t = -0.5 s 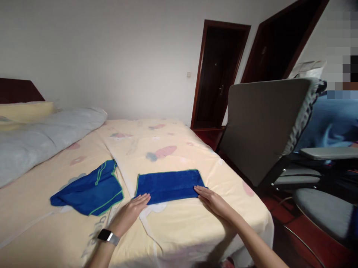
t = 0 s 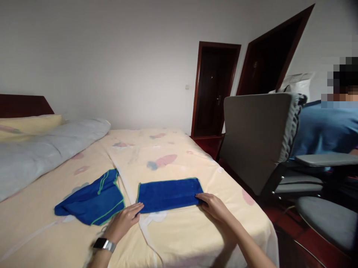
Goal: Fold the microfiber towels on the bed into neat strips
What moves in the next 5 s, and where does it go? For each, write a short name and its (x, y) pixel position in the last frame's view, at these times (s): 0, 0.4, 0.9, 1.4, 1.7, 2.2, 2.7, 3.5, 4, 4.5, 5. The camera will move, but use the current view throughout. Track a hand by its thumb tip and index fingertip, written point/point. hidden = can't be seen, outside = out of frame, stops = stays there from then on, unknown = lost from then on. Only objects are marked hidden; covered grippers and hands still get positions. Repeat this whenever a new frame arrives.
right hand: (205, 204)/(195, 196) (207, 200)/(201, 196) (206, 194)/(203, 192) (180, 209)/(172, 201) (180, 209)/(173, 200) (200, 206)/(195, 194) (198, 192)/(197, 190) (173, 195)/(169, 186) (197, 190)/(192, 183) (195, 193)/(183, 182) (203, 186)/(200, 181)

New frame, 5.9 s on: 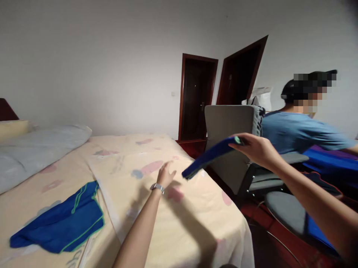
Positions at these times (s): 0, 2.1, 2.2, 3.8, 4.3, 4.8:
blue microfiber towel with green trim: (66, 223) hidden (71, 219) outside outside outside

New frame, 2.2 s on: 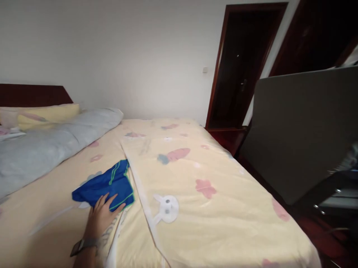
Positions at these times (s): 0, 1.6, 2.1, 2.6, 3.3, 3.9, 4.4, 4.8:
blue microfiber towel with green trim: (107, 188) outside hidden hidden (172, 108) (177, 202) (177, 204) (178, 215)
left hand: (119, 202)/(115, 195) outside unknown

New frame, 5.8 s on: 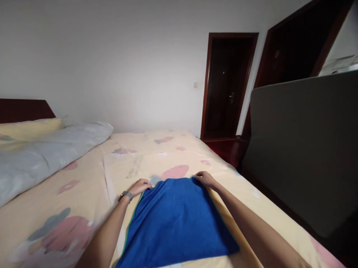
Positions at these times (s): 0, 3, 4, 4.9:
blue microfiber towel with green trim: (178, 221) (175, 266) outside outside
left hand: (152, 187)/(151, 191) outside outside outside
right hand: (194, 178)/(195, 180) outside outside outside

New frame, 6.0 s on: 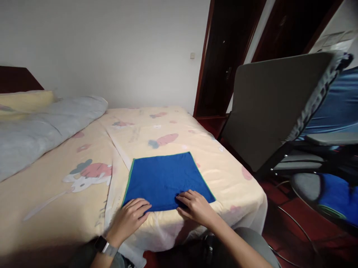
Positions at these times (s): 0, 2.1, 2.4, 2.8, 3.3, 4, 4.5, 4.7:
left hand: (149, 212)/(153, 206) (131, 190)/(130, 186) (155, 203)/(163, 193) (147, 202)/(155, 192) (150, 199)/(156, 188) (139, 204)/(147, 193) (155, 197)/(158, 184) (140, 204)/(144, 189)
right hand: (178, 209)/(174, 198) (200, 179)/(204, 179) (175, 198)/(170, 187) (185, 193)/(179, 182) (180, 193)/(174, 183) (203, 188)/(195, 180) (160, 196)/(161, 184) (187, 191)/(186, 180)

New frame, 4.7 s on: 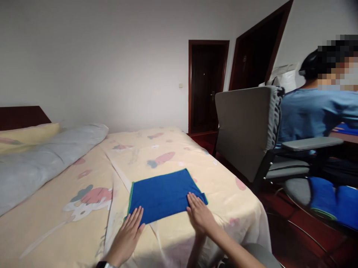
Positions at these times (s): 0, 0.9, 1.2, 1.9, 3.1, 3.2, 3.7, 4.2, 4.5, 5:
left hand: (142, 226)/(146, 209) (135, 227)/(141, 212) (129, 227)/(138, 220) (134, 202)/(128, 197) (160, 211)/(165, 199) (160, 211)/(165, 199) (144, 215)/(150, 205) (164, 208)/(169, 198) (157, 211)/(163, 201) (137, 215)/(143, 206)
right hand: (187, 208)/(186, 196) (202, 205)/(196, 193) (203, 206)/(192, 198) (193, 185)/(193, 180) (168, 207)/(163, 197) (167, 208)/(162, 198) (196, 197)/(190, 190) (166, 208)/(163, 196) (175, 206)/(168, 196) (196, 200)/(189, 192)

